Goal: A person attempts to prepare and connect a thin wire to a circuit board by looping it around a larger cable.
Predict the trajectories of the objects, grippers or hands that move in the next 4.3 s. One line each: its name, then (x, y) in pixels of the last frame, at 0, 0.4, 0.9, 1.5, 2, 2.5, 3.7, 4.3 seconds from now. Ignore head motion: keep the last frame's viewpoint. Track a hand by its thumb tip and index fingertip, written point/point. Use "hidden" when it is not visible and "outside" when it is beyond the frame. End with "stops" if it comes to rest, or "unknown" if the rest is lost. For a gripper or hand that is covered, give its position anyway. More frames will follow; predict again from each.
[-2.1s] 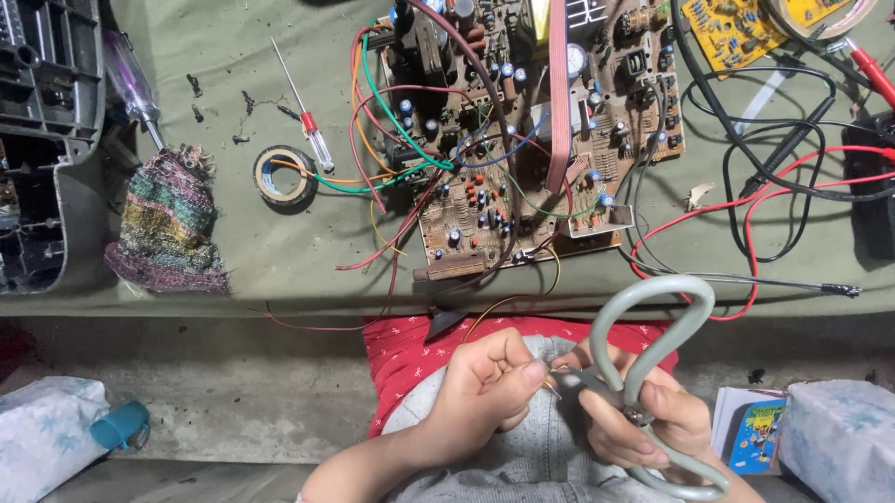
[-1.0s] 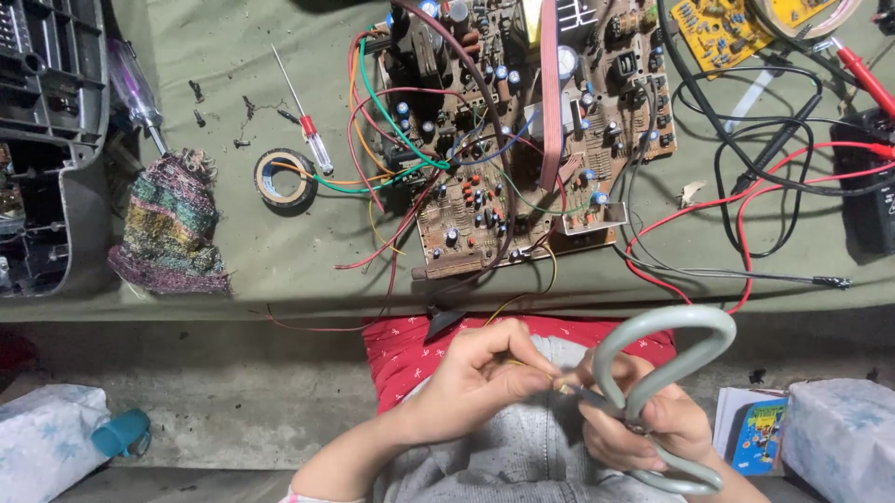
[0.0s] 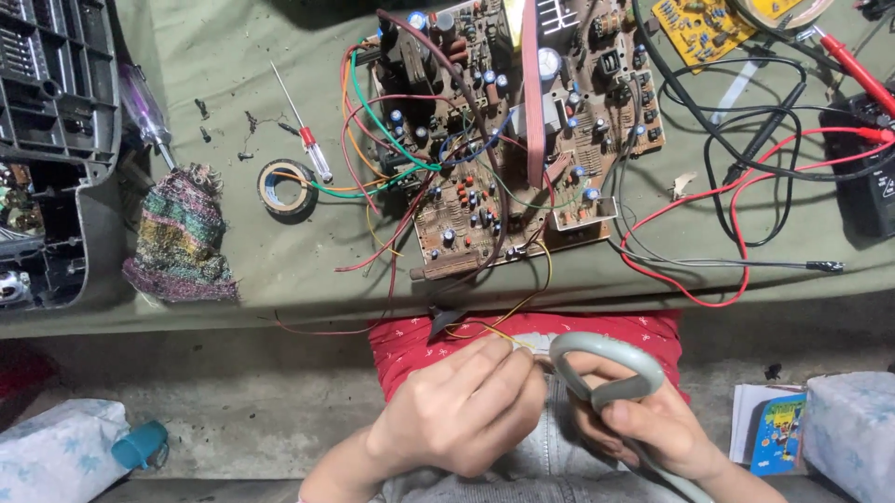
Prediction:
grey-handled scissors: (613, 405) (599, 410) (614, 405) (628, 389) (635, 412) (639, 429) (563, 428) (559, 424)
thin yellow wire: (482, 327) (487, 332) (483, 332) (501, 306) (493, 312) (490, 312) (500, 326) (506, 324)
left hand: (534, 380)/(540, 369) (528, 393)/(534, 384) (522, 378)/(525, 398) (546, 389)/(532, 357) (531, 371)/(522, 366) (539, 376)/(529, 369) (557, 462)/(543, 397) (573, 478)/(558, 392)
right hand: (608, 410)/(558, 368) (600, 419)/(545, 368) (616, 387)/(549, 370) (638, 368)/(573, 345) (658, 405)/(563, 354) (644, 440)/(563, 362) (573, 443)/(578, 375) (571, 432)/(581, 373)

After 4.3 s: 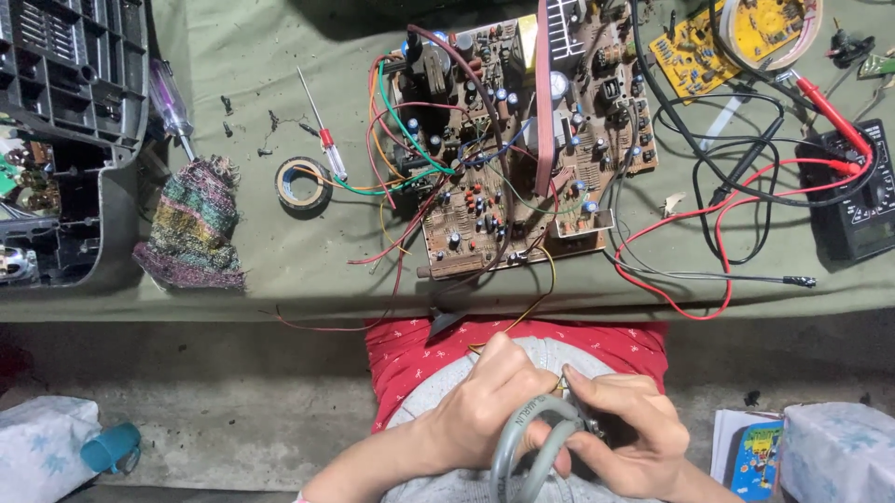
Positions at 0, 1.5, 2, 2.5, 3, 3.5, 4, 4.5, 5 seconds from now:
grey-handled scissors: (557, 428) (641, 438) (649, 443) (644, 429) (641, 389) (656, 381) (637, 429) (627, 418) (572, 443)
thin yellow wire: (512, 324) (551, 337) (561, 343) (555, 332) (560, 314) (558, 308) (549, 337) (529, 340) (540, 332)
left hand: (573, 473)/(560, 389) (545, 392)/(560, 411) (549, 394)/(564, 415) (545, 382)/(560, 405) (548, 353)/(562, 381) (519, 335)/(537, 359) (546, 389)/(567, 402) (550, 401)/(568, 414) (549, 385)/(566, 370)
right hand: (568, 437)/(579, 378) (649, 459)/(568, 355) (661, 454)/(571, 348) (660, 417)/(570, 350) (647, 383)/(592, 354) (666, 390)/(595, 306) (650, 441)/(569, 353) (632, 432)/(585, 368) (585, 471)/(581, 346)

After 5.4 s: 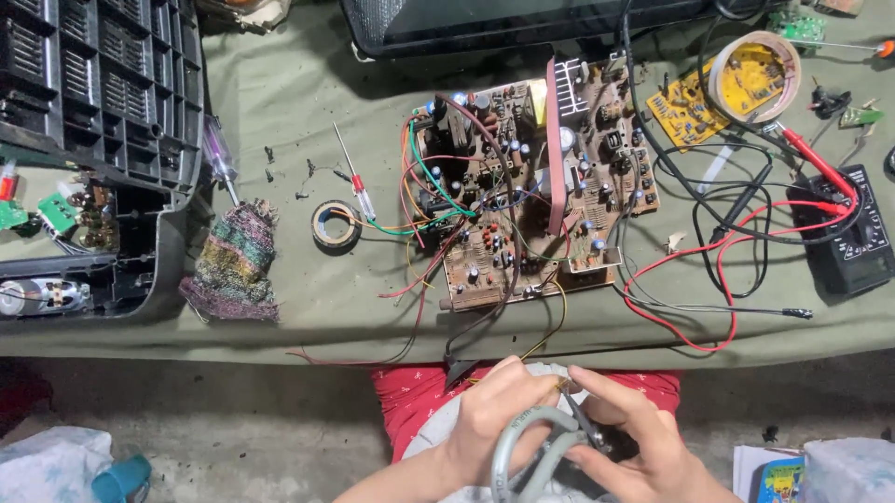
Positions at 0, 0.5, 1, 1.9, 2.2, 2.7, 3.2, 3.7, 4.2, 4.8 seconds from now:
grey-handled scissors: (559, 440) (621, 415) (635, 408) (642, 407) (650, 414) (646, 424) (640, 422) (639, 437) (666, 435) (642, 450)
thin yellow wire: (533, 349) (537, 345) (536, 341) (536, 337) (532, 339) (530, 336) (537, 332) (540, 331) (554, 321) (528, 336)
left hand: (550, 416)/(562, 390) (543, 404)/(562, 400) (548, 403)/(567, 410) (551, 400)/(570, 401) (556, 398)/(573, 416) (560, 405)/(568, 401) (552, 394)/(557, 389) (557, 396)/(560, 391) (519, 365)/(523, 358) (547, 413)/(550, 413)
right hand: (571, 452)/(578, 370) (623, 440)/(578, 396) (643, 403)/(574, 382) (652, 402)/(582, 375) (665, 406)/(593, 377) (661, 428)/(592, 395) (652, 424)/(586, 383) (652, 447)/(589, 393) (687, 431)/(626, 369) (643, 456)/(581, 416)

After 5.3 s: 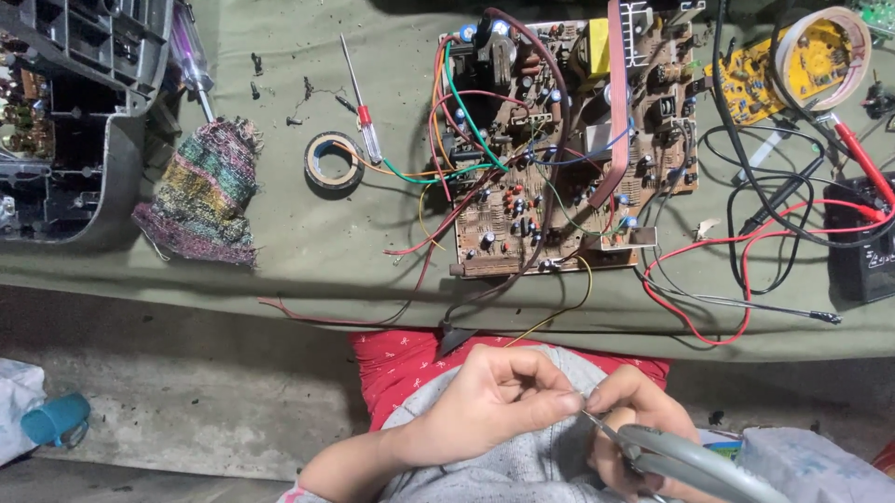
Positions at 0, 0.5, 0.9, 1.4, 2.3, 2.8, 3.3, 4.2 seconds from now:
grey-handled scissors: (660, 458) (651, 457) (649, 454) (661, 452) (650, 448) (644, 420) (648, 423) (679, 397)
thin yellow wire: (544, 323) (545, 321) (545, 321) (549, 318) (512, 317) (545, 309) stops
left hand: (566, 411)/(566, 406) (558, 406)/(557, 405) (558, 405)/(557, 403) (552, 386)/(546, 381) (571, 410)/(561, 398) (562, 385)/(555, 376) (544, 364)/(550, 378) (543, 366)/(537, 391)
right hand: (650, 473)/(595, 405) (638, 474)/(591, 399) (637, 472)/(594, 408) (662, 462)/(594, 379) (664, 463)/(587, 406) (649, 429)/(587, 371) (648, 436)/(578, 346) (700, 406)/(633, 349)

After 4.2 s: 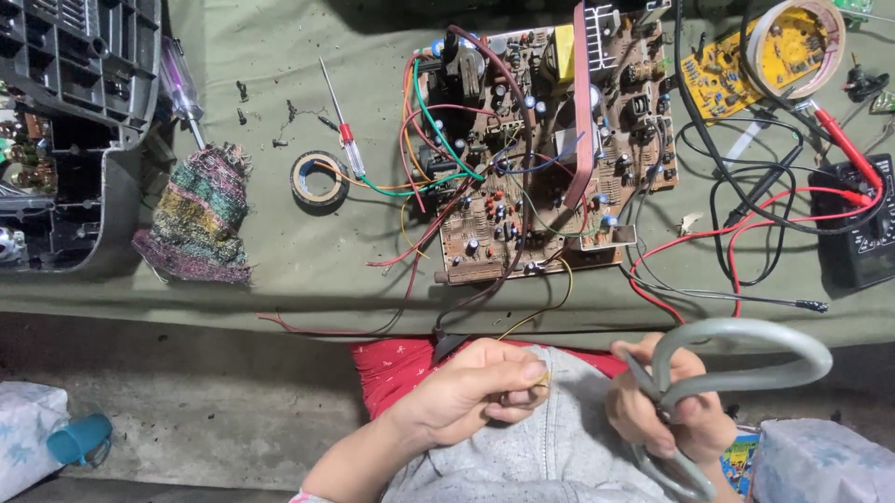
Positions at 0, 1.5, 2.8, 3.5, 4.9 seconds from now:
grey-handled scissors: (670, 395) (681, 383) (662, 324) (668, 335) (670, 365)
thin yellow wire: (538, 314) (520, 328) (492, 310) (513, 304) (513, 304)
short dark red wire pair: (422, 239) (422, 239) (422, 239) (597, 272) (475, 232)
left hand: (533, 370)/(529, 395) (513, 384)/(519, 389) (341, 245)/(341, 240) (611, 327)/(622, 296) (306, 317)/(320, 300)
right hand: (690, 404)/(622, 349) (688, 390)/(627, 322) (675, 297)/(600, 279) (682, 318)/(621, 304) (693, 363)/(606, 322)

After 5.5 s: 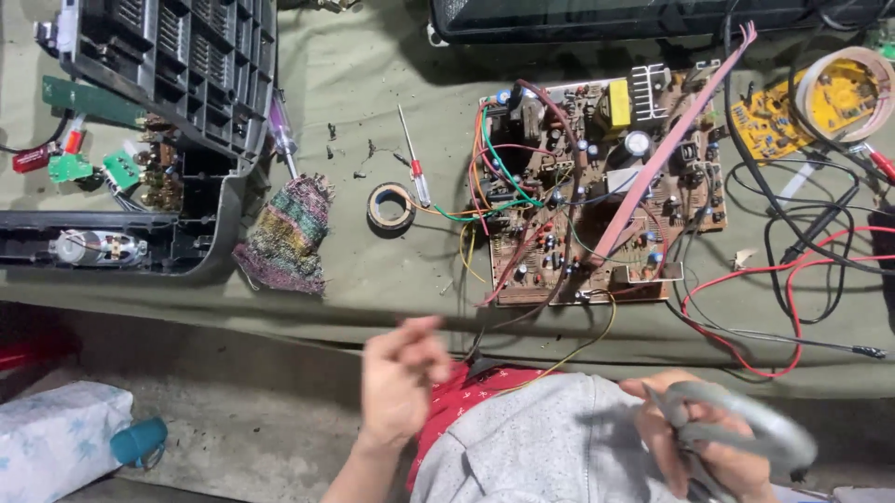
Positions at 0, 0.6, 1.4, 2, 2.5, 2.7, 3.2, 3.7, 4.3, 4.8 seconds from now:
grey-handled scissors: (699, 435) (598, 443) (595, 432) (578, 444) (570, 447) (570, 445) (567, 444) (564, 441) (557, 433) (573, 443)
thin red and black wire: (473, 344) (531, 335) (540, 331) (540, 333) (534, 336) (536, 335) (538, 334) (536, 338) (522, 346) (518, 348)
left hand: (430, 356)/(431, 322) (607, 394)/(614, 375) (599, 416)/(621, 374) (596, 428)/(596, 407) (585, 417)/(590, 413) (584, 421)/(589, 411) (592, 422)/(591, 409) (590, 417)/(589, 409) (587, 431)/(587, 401) (581, 396)/(596, 376)
right hand: (703, 435)/(633, 386) (627, 453)/(638, 361) (609, 438)/(633, 357) (588, 456)/(612, 375) (584, 454)/(610, 383) (584, 454)/(609, 383) (584, 452)/(608, 382) (585, 449)/(613, 381) (586, 445)/(602, 393) (591, 454)/(618, 380)

